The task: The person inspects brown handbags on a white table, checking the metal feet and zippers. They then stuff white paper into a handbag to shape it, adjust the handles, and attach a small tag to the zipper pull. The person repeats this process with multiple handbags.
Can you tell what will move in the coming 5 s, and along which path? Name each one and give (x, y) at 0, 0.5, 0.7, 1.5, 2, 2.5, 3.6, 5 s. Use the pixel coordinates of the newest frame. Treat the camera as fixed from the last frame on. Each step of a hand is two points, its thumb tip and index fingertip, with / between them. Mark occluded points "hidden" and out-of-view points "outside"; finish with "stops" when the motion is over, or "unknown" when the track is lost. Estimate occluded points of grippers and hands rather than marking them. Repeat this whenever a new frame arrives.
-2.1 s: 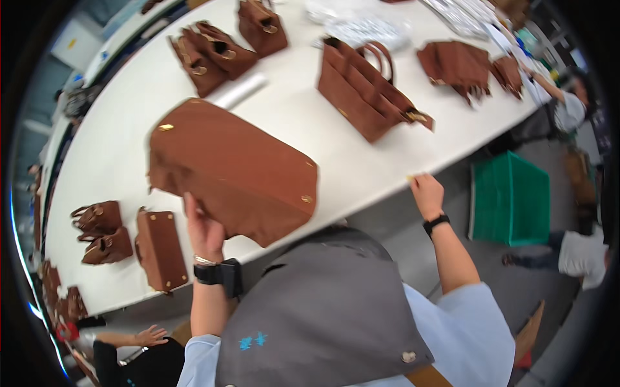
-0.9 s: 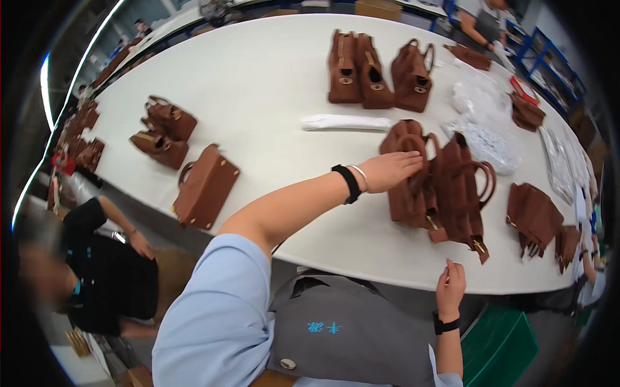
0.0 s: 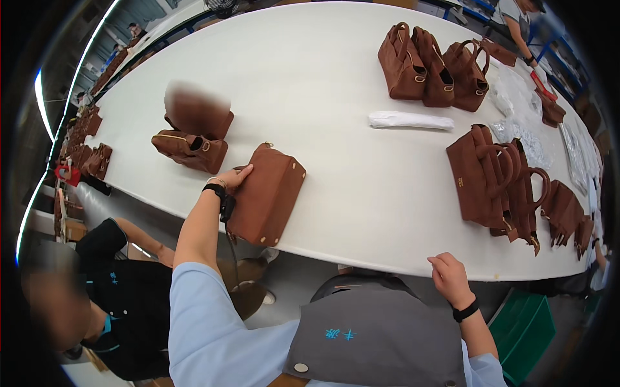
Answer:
brown handbag: (265, 195) (322, 215) (367, 202) (455, 233) (446, 232) (450, 231) (430, 194) (424, 186)
left hand: (254, 165)/(244, 178) (306, 188)/(309, 188) (331, 179)/(338, 170) (422, 206)/(419, 183) (412, 205)/(412, 182) (417, 206)/(415, 183) (377, 191)/(379, 167) (375, 178)/(378, 160)
right hand: (437, 268)/(432, 261) (439, 249)/(436, 239) (451, 225)/(457, 213) (548, 233)/(556, 226) (524, 221)/(534, 217) (532, 206)/(531, 199) (475, 257)/(480, 253) (486, 278)/(490, 269)

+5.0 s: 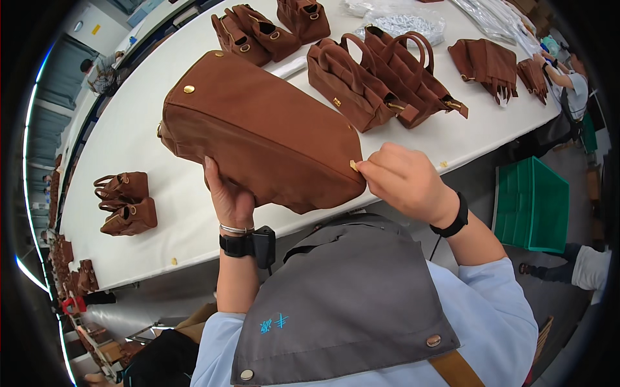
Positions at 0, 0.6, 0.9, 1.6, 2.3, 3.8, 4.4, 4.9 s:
brown handbag: (260, 134) (286, 136) (300, 116) (297, 103) stops
brown handbag: (130, 218) (130, 218) (130, 218) (130, 218) (130, 221) (182, 196) (182, 186) (200, 183)
left hand: (204, 159)/(217, 141) (264, 140)/(258, 122) (309, 128)/(313, 116) (244, 152)/(238, 136) (137, 227)/(119, 206) (158, 224)/(164, 201) (167, 224)/(164, 198) (166, 212)/(175, 184)
right hand: (369, 175)/(361, 163) (455, 159)/(457, 159) (447, 173)/(446, 167) (392, 170)/(384, 165) (303, 233)/(299, 230) (162, 221)/(145, 210) (209, 235)/(189, 213) (202, 142)/(201, 146)

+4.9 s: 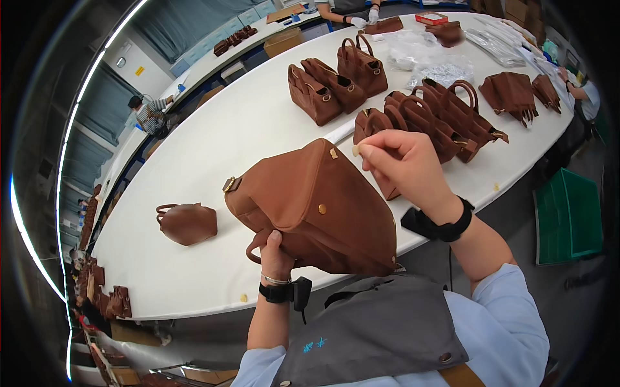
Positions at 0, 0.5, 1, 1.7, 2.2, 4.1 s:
brown handbag: (312, 208) (313, 206) (316, 208) (303, 204) (301, 197) (310, 195)
left hand: (274, 232)/(278, 210) (282, 234)/(280, 214) (287, 237)/(285, 212) (252, 222)/(263, 210) (249, 223)/(256, 207) (255, 216)/(270, 202)
right hand: (369, 151)/(364, 155) (355, 170)/(352, 156) (361, 167)/(355, 155) (386, 197)/(384, 192) (393, 203)/(392, 195) (423, 192)/(411, 196)

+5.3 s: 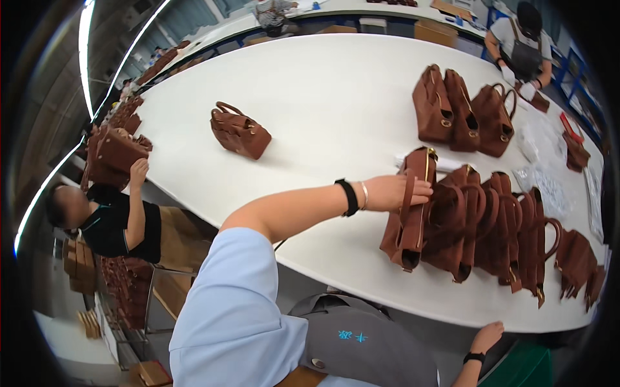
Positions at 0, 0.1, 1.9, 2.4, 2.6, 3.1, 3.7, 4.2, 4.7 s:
brown handbag: (411, 208) (426, 166) stops
brown handbag: (241, 133) (241, 133) (288, 156) (351, 220) (360, 229) (367, 250) (363, 248) (365, 246) (377, 240)
small wad of yellow tape: hidden hidden hidden hidden hidden (454, 296) (382, 340) (404, 343) (420, 344)
left hand: (403, 211)/(425, 199) (378, 207)/(393, 193) (235, 141)/(255, 134) (297, 190)/(327, 183) (307, 202)/(335, 194) (313, 212)/(345, 203) (300, 211)/(347, 200) (314, 219)/(336, 206) (312, 203)/(348, 195)
right hand: (495, 325)/(496, 326) (495, 325)/(500, 322) (474, 316)/(476, 306) (416, 288)/(428, 282) (433, 288)/(445, 285) (469, 310)/(468, 297) (391, 353)/(395, 357) (406, 361)/(413, 359) (423, 350)/(426, 351)

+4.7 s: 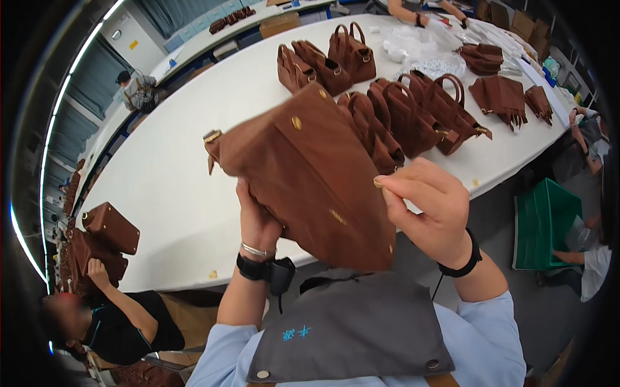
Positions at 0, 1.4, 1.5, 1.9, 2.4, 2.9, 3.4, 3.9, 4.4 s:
brown handbag: (305, 174) (286, 169) (280, 176) (277, 171) (284, 169) (276, 168) (276, 167) (276, 182) (277, 202)
small wad of yellow tape: (378, 182) (393, 194) (415, 172) (389, 192) (398, 200) (408, 209) (387, 226) (398, 228) (395, 228)
left hand: (237, 174)/(263, 161) (227, 197)/(251, 180) (231, 200)/(255, 186) (226, 201)/(245, 187) (224, 212)/(250, 192) (210, 197)/(235, 174) (210, 198)/(232, 175) unknown
right hand: (390, 190)/(386, 179) (405, 196)/(400, 190) (414, 183)/(408, 182) (396, 200)/(397, 192) (405, 210)/(400, 192) (415, 214)/(413, 207) (397, 236)/(396, 227) (406, 238)/(405, 230) (405, 245)/(405, 234)

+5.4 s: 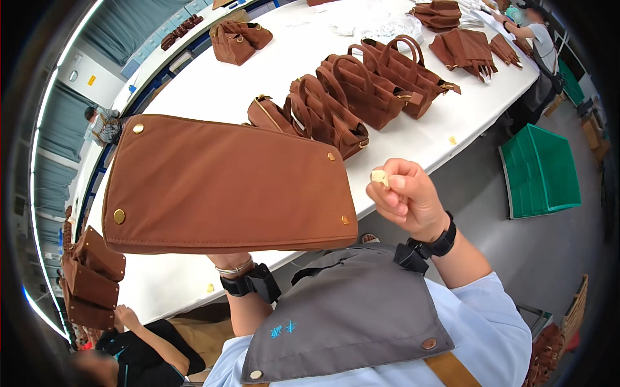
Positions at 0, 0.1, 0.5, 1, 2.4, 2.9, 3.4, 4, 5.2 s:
brown handbag: (407, 77) (407, 77) (407, 77) (407, 77) (404, 67) (378, 74) (344, 37) (293, 31) (337, 50)
brown handbag: (361, 92) (361, 92) (361, 92) (361, 92) (361, 92) (351, 92) (325, 59) (276, 45) (284, 28)
brown handbag: (325, 116) (325, 116) (325, 116) (325, 116) (325, 116) (327, 108) (303, 70) (257, 53) (265, 42)
brown handbag: (269, 116) (269, 116) (269, 116) (269, 116) (269, 116) (296, 88) (263, 43) (238, 51) (242, 49)
brown handbag: (228, 184) (226, 181) (215, 205) (205, 220) (257, 143) (270, 126) (242, 74) (222, 62) (222, 64)
small wad of yellow tape: (379, 177) (383, 168) (455, 140) (451, 144) (452, 139) (452, 139) (452, 139) (452, 139) hidden
left hand: (195, 220)/(204, 202) (189, 217)/(198, 201) (176, 235)/(185, 212) (167, 252)/(171, 241) (260, 126)/(274, 134) (308, 101)/(316, 108) (291, 46)/(292, 56) (233, 40)/(234, 47) (317, 63)/(301, 59)
right hand: (391, 178)/(387, 185) (396, 168)/(391, 175) (457, 144)/(456, 147) (453, 154)/(454, 155) (404, 44)/(420, 35) (353, 83)/(358, 90) (308, 42)/(310, 49) (274, 17)/(272, 24) (336, 23)/(332, 37)

